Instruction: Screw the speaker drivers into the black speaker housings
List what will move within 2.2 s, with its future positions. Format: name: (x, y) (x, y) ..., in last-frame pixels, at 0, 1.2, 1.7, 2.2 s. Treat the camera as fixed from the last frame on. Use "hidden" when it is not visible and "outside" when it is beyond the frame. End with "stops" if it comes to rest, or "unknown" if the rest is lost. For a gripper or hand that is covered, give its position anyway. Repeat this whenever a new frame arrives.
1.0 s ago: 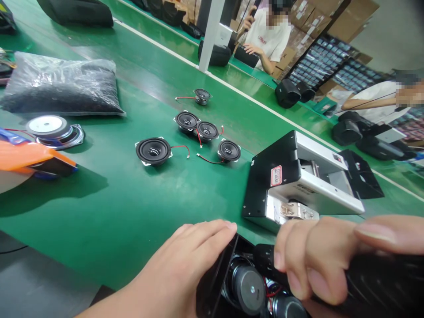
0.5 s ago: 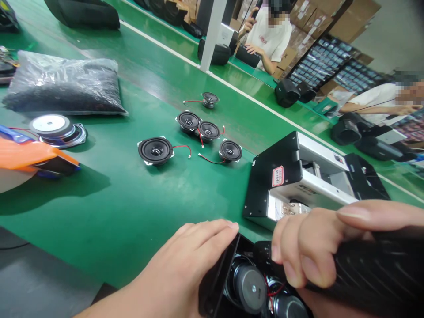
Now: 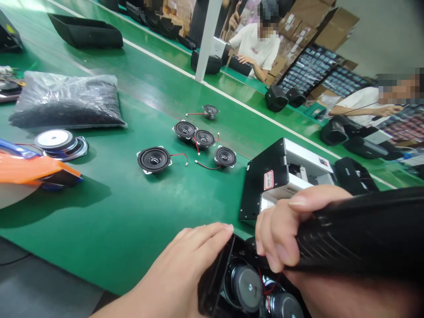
black electric screwdriver: (344, 237) (369, 212) (340, 200) (317, 191)

